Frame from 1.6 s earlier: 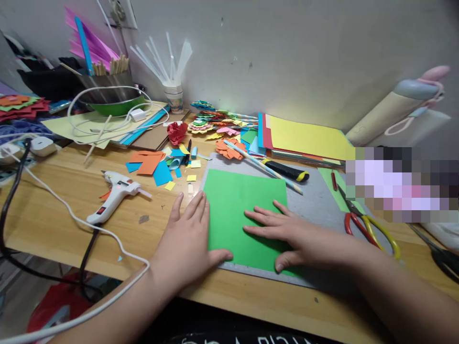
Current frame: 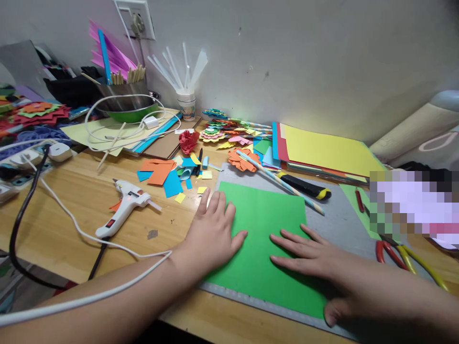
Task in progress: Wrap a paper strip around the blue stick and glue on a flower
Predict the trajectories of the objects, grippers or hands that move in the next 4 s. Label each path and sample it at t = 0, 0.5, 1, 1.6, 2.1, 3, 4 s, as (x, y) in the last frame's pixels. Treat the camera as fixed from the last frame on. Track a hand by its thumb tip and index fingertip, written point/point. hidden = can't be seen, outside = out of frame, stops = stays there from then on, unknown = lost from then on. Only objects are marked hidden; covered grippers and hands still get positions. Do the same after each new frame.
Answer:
right hand: (326, 321)/(274, 258) (284, 250)/(269, 218) (281, 203)/(281, 193) (283, 200)/(289, 202) (283, 200)/(289, 202) (283, 198)/(285, 193) (254, 248)/(245, 213)

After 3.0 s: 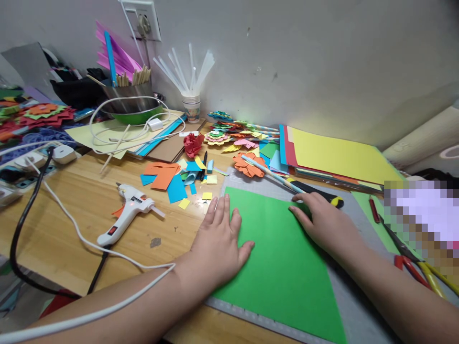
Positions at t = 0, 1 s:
left hand: (254, 242)/(236, 212) (264, 260)/(248, 211)
right hand: (293, 206)/(294, 200) (262, 260)/(252, 222)

